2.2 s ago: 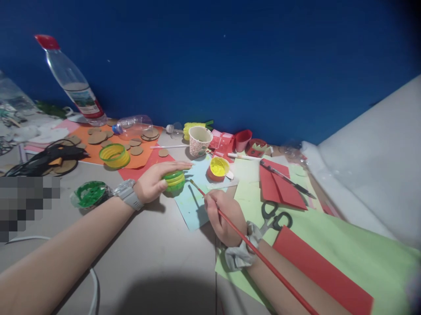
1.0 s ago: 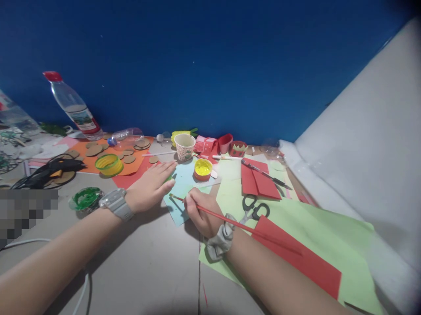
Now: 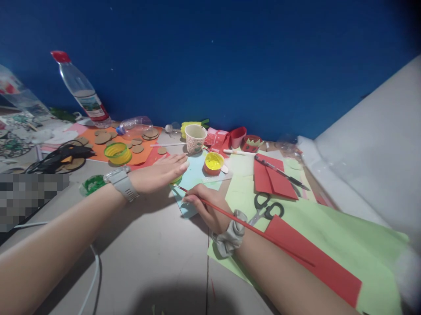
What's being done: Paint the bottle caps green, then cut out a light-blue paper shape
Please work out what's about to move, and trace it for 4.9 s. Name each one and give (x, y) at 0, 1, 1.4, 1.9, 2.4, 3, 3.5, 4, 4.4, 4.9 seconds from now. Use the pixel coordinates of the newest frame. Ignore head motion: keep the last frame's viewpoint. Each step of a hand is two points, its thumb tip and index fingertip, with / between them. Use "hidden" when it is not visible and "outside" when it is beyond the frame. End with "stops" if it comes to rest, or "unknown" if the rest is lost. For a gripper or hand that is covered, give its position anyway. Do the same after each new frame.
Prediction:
red paintbrush: (232, 217) (238, 215) (244, 220) (233, 222) (235, 231) (238, 219) (242, 215) (244, 205) (248, 204) (253, 199)
left hand: (190, 164)/(189, 157) (188, 167)/(190, 158) (190, 166)/(188, 158) (190, 168)/(188, 158) (190, 168)/(188, 158) (189, 170)/(188, 158) (188, 170)/(191, 159) (187, 171)/(191, 160) (186, 169)/(191, 161) (183, 177)/(193, 166)
right hand: (188, 196)/(185, 202) (195, 190)/(193, 199) (196, 193)/(195, 204) (187, 198)/(186, 204) (186, 202)/(187, 210) (196, 190)/(196, 201) (195, 188)/(194, 200) (198, 184)/(200, 198) (201, 181)/(201, 194) (205, 179)/(205, 193)

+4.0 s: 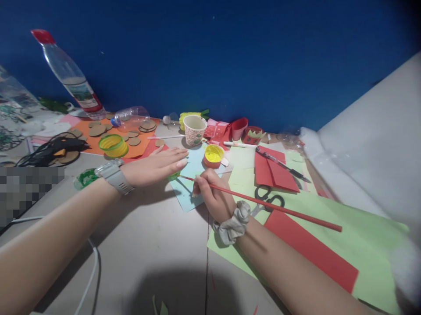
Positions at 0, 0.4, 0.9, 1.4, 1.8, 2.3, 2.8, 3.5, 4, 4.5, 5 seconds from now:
red paintbrush: (245, 198) (249, 197) (254, 191) (250, 191) (240, 205) (236, 199) (236, 192) (234, 191) (227, 194) (223, 194) (222, 198)
green and yellow painted plastic cap: (174, 176) (173, 175) (173, 175) (168, 173) (162, 164) (161, 160) stops
left hand: (185, 163)/(190, 153) (185, 161)/(190, 154) (181, 170)/(192, 159) (171, 201)/(190, 157) (140, 159)/(174, 146) (138, 157)/(172, 144) (144, 156)/(176, 146) (142, 152)/(174, 144) (142, 152)/(174, 144) (146, 152)/(174, 144) (146, 153)/(174, 145)
right hand: (197, 177)/(199, 191) (200, 174)/(200, 187) (204, 172)/(204, 186) (206, 174)/(202, 186) (197, 181)/(191, 190) (192, 180)/(187, 182) (195, 175)/(190, 178) (196, 173)/(190, 178) (192, 177)/(186, 180) stops

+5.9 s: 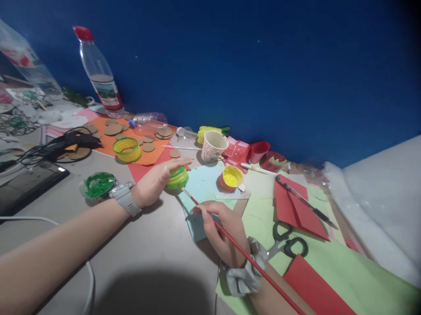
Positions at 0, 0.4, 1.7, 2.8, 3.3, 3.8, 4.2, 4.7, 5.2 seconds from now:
red paintbrush: (234, 242) (233, 234) (233, 245) (274, 250) (280, 250) (240, 258) (246, 248) (249, 258) (278, 246)
green and yellow painted plastic cap: (176, 179) (175, 179) (174, 179) (183, 193) (183, 190) (177, 188) (177, 187) (177, 186) (177, 191)
left hand: (166, 170)/(193, 162) (167, 170)/(194, 162) (162, 161)/(192, 164) (180, 236)/(201, 168) (185, 233)/(203, 177) (169, 205)/(196, 169) (169, 202)/(196, 170) (166, 199)/(196, 170) (170, 210)/(199, 175)
right hand: (207, 213)/(200, 212) (208, 211)/(202, 210) (206, 213)/(199, 211) (244, 197)/(233, 205) (247, 200)/(235, 209) (202, 220)/(199, 227) (211, 213)/(208, 221) (209, 214)/(207, 222) (229, 198)/(223, 209)

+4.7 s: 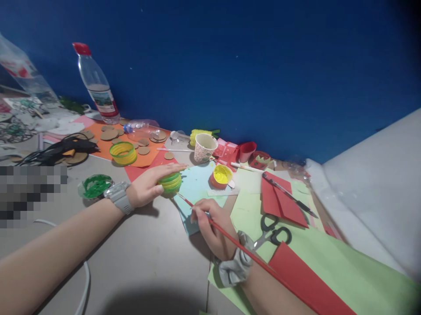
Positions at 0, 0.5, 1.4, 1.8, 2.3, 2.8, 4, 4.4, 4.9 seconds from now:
red paintbrush: (236, 242) (260, 230) (247, 228) (255, 219) (254, 215) (251, 218) (262, 220) (262, 224) (270, 222)
green and yellow painted plastic cap: (170, 183) (171, 187) (171, 185) (171, 183) (170, 185) (170, 187) (165, 189) (170, 196) (170, 196)
left hand: (160, 193)/(187, 169) (164, 203)/(191, 173) (160, 199)/(188, 171) (160, 197)/(189, 171) (160, 198)/(190, 173) (163, 197)/(190, 174) (150, 199)/(185, 161) (135, 183)/(177, 154) (139, 201)/(183, 162)
right hand: (200, 207)/(198, 215) (218, 192)/(213, 202) (203, 200)/(198, 210) (213, 193)/(206, 204) (213, 192)/(207, 202) (211, 193)/(206, 204) (224, 189)/(216, 198) (224, 190)/(215, 199) (229, 188)/(221, 199)

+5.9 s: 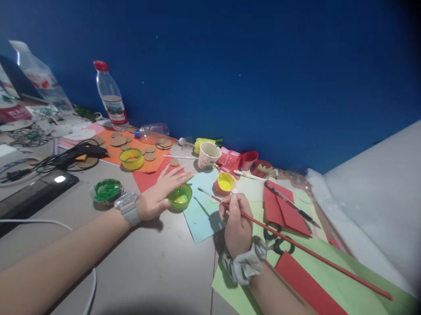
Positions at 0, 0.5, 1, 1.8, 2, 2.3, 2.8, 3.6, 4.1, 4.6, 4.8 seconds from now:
red paintbrush: (271, 230) (271, 229) (258, 230) (240, 226) (238, 227) (233, 230) (227, 224) (282, 150) (351, 123) (330, 160) (279, 153)
left hand: (171, 206)/(194, 175) (163, 205)/(195, 178) (171, 202)/(197, 181) (155, 193)/(192, 174) (134, 167)/(176, 159) (142, 158)/(158, 146) (152, 164)/(166, 150) (158, 158)/(170, 152) (160, 158)/(173, 155) stops
right hand: (233, 194)/(225, 205) (234, 195)/(225, 205) (242, 203)/(230, 209) (235, 211)/(229, 210) (231, 208)/(225, 207) (221, 207)/(214, 198) (217, 210)/(212, 207) (260, 131)/(259, 130) (352, 122)/(343, 119) (309, 146)/(303, 149) (261, 142)/(252, 148)

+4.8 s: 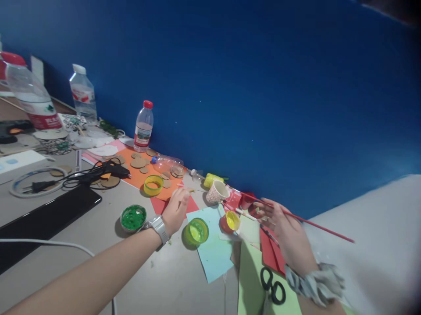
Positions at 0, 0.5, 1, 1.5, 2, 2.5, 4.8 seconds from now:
red paintbrush: (284, 212) (238, 175) stops
black-handled scissors: (270, 291) (270, 291) (270, 291) (270, 291) (270, 291) (270, 291) (290, 262)
left hand: (187, 193)/(195, 191) (186, 191)/(193, 189) (185, 191)/(192, 189) (185, 191)/(192, 189) (184, 193)/(193, 189) (184, 192)/(193, 189) outside
right hand: (274, 202)/(262, 201) (239, 166)/(238, 171) (254, 159)/(256, 157) (286, 293)/(265, 273) (289, 291)/(267, 275) (274, 278)/(261, 269) (290, 265)/(293, 253)

